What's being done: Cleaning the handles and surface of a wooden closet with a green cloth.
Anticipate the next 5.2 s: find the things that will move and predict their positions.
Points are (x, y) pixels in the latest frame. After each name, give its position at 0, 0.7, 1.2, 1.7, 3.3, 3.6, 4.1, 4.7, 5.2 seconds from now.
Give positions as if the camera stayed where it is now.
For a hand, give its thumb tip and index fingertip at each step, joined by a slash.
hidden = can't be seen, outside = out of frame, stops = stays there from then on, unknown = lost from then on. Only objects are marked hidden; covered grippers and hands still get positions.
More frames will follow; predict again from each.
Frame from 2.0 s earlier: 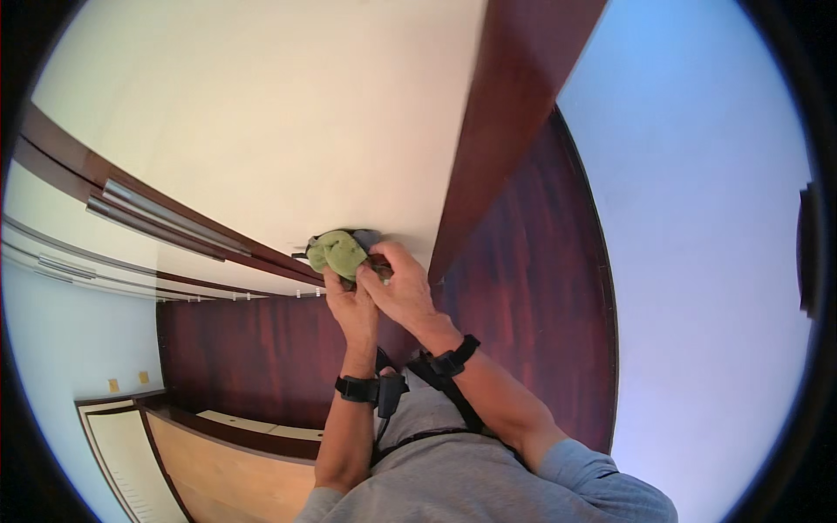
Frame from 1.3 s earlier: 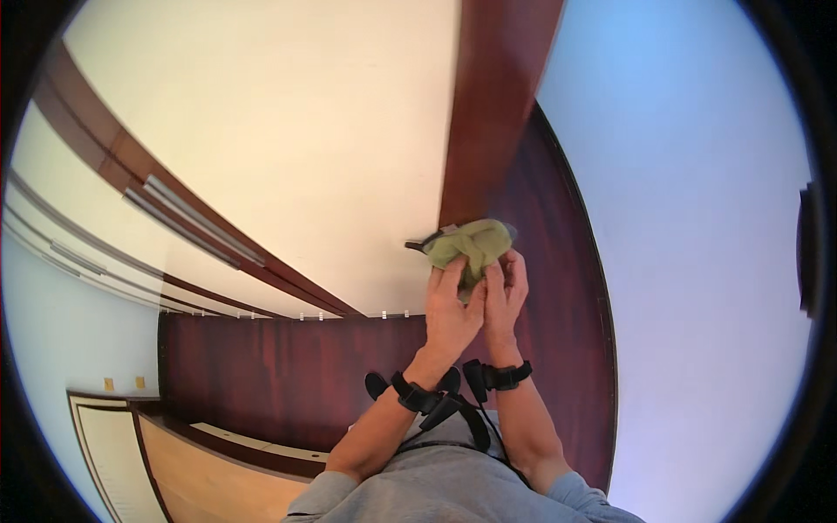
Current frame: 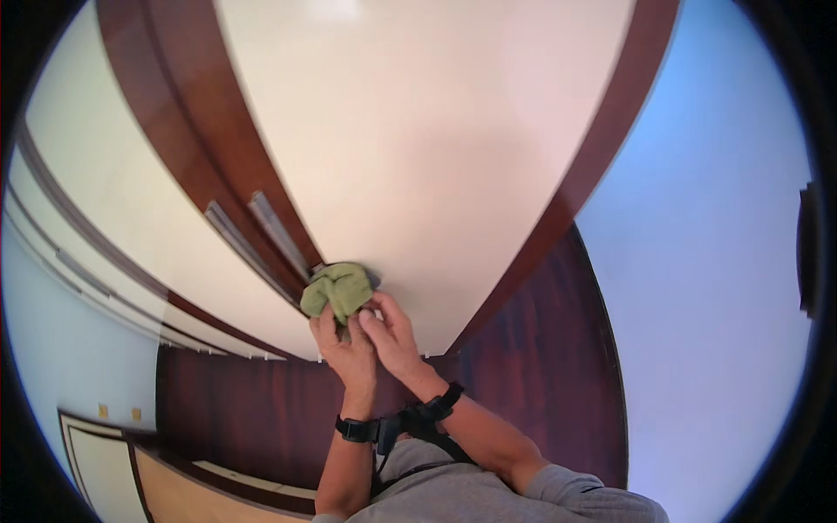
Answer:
green and gray cloth: (339, 290) (418, 300) (512, 270) (483, 264) (385, 251) (417, 236) (463, 201) (468, 184) (255, 179)
left hand: (350, 313)/(335, 298) (437, 330)/(419, 309) (519, 314)/(506, 281) (489, 314)/(473, 273) (403, 298)/(383, 261) (410, 298)/(402, 245) (453, 277)/(454, 216) (513, 305)/(446, 234) (329, 265)/(278, 218)
right hand: (363, 312)/(361, 294) (443, 334)/(448, 307) (531, 301)/(532, 281) (507, 297)/(503, 276) (402, 304)/(421, 263) (415, 290)/(444, 250) (463, 249)/(489, 211) (482, 228)/(512, 183) (296, 216)/(283, 151)

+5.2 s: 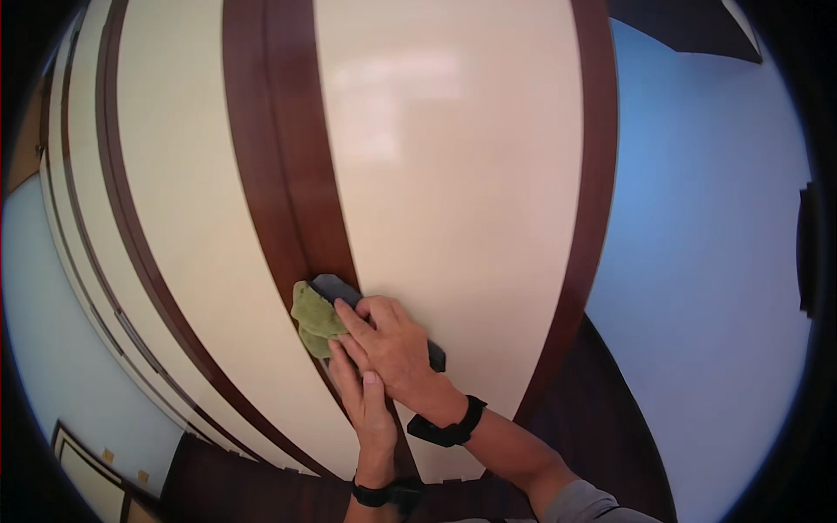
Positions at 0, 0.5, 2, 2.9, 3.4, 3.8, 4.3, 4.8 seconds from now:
green and gray cloth: (324, 314) (326, 310) (412, 264) (295, 270) (310, 255) (325, 290) (358, 278) (347, 262)
left hand: (366, 368)/(334, 338) (347, 363)/(326, 327) (437, 361)/(404, 310) (354, 347)/(317, 305) (345, 349)/(317, 295) (338, 375)/(325, 330) (365, 370)/(343, 327) (361, 345)/(341, 311)
right hand: (348, 338)/(343, 301) (338, 339)/(344, 309) (401, 310)/(434, 251) (319, 306)/(301, 264) (325, 288)/(321, 253) (323, 317)/(347, 293) (358, 303)/(371, 277) (354, 285)/(358, 255)

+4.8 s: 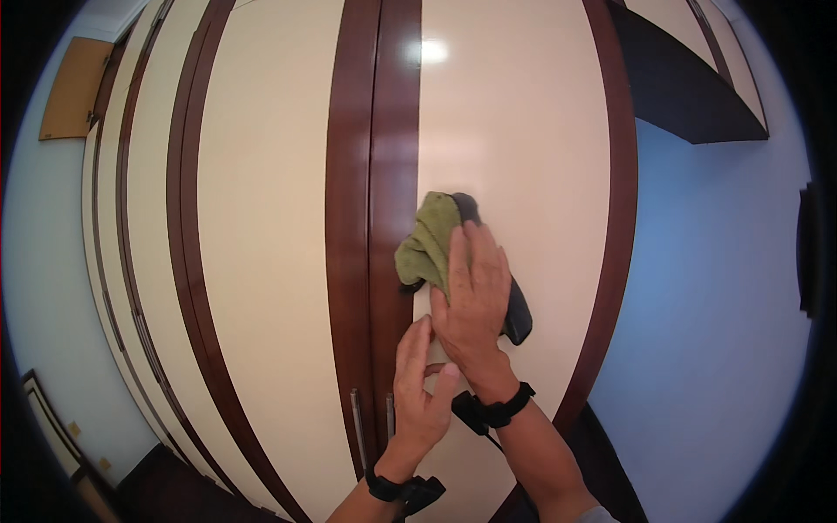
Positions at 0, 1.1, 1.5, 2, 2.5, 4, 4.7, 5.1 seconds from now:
green and gray cloth: (439, 245) (670, 197) (728, 189) (582, 165) (390, 175) (357, 273) (358, 349) (336, 340)
left hand: (450, 363)/(423, 317) (683, 260)/(657, 227) (747, 231)/(731, 200) (631, 284)/(591, 218) (440, 332)/(391, 262) (451, 414)/(449, 395) (387, 433)/(363, 391) (333, 402)/(323, 364)
right hand: (443, 281)/(458, 229) (672, 230)/(680, 193) (728, 209)/(735, 186) (577, 203)/(604, 152) (406, 223)/(407, 147) (407, 287)/(358, 259) (381, 369)/(390, 305) (374, 391)/(373, 330)

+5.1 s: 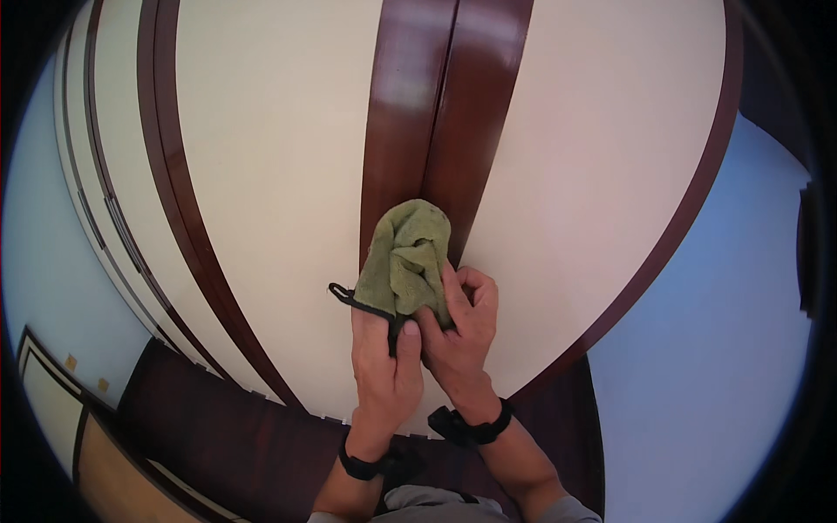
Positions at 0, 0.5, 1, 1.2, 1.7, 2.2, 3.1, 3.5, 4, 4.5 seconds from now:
green and gray cloth: (407, 259) (379, 302) (400, 292) (389, 333) (391, 295) (382, 375) (375, 401) (348, 398) (400, 407) (493, 416)
left hand: (411, 322)/(394, 282) (383, 338)/(376, 319) (398, 336)/(392, 309) (395, 371)/(393, 347) (399, 344)/(393, 320) (384, 398)/(382, 380) (381, 411)/(377, 400) (355, 409)/(347, 393) (405, 419)/(400, 403) (493, 430)/(495, 414)
right hand: (423, 304)/(444, 256) (397, 340)/(408, 300) (403, 338)/(423, 300) (399, 367)/(413, 336) (412, 342)/(430, 300) (395, 399)/(405, 372) (387, 421)/(391, 398) (365, 422)/(365, 394) (417, 428)/(416, 403) (500, 429)/(502, 414)

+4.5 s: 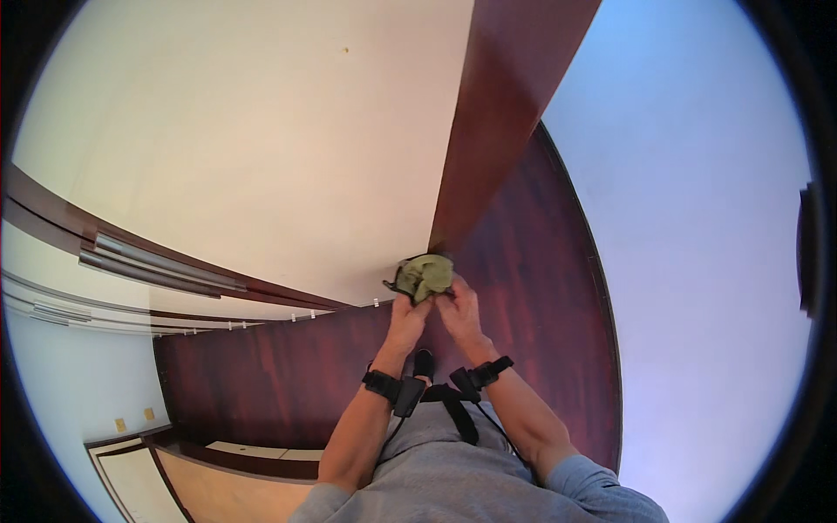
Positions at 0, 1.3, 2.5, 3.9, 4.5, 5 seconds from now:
green and gray cloth: (424, 277) (292, 279) (174, 201) hidden hidden hidden
left hand: (429, 296)/(427, 273) (296, 307)/(286, 280) (202, 271)/(196, 220) (178, 292)/(193, 261) (169, 304)/(178, 279) (129, 288)/(131, 259)
right hand: (438, 293)/(436, 271) (296, 295)/(300, 280) (195, 249)/(196, 183) unknown

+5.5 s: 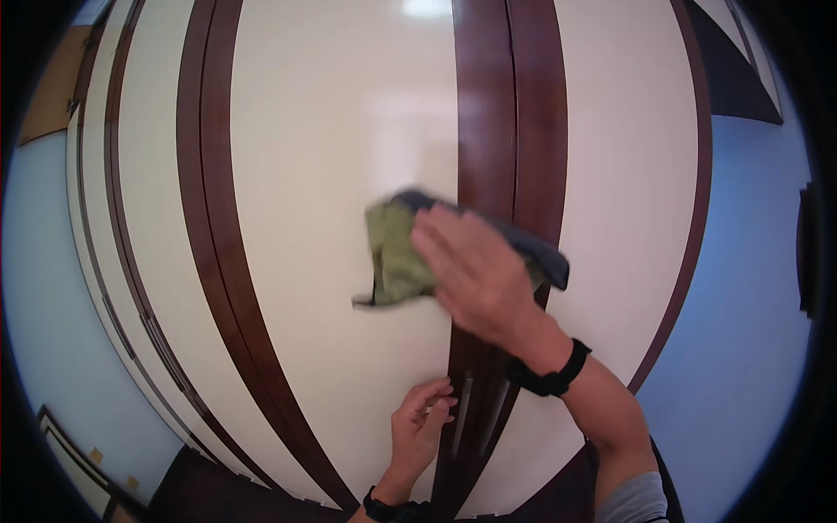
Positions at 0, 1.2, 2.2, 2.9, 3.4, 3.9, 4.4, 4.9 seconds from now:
green and gray cloth: (412, 247) (384, 240) (372, 223) (382, 141) (373, 144) (338, 163) (336, 170) (332, 170)
left hand: (440, 399)/(446, 380) (432, 385)/(437, 370) (429, 389)/(433, 373) (417, 376)/(414, 342) (391, 369)/(380, 325) (372, 356)/(353, 307) (393, 338)/(359, 281) (385, 333)/(349, 275)
right hand: (445, 264)/(421, 231) (428, 257)/(387, 219) (418, 232)/(379, 193) (415, 172)/(400, 106) (406, 179)/(384, 115) (381, 188)/(348, 135) (371, 190)/(345, 140) (369, 188)/(340, 142)

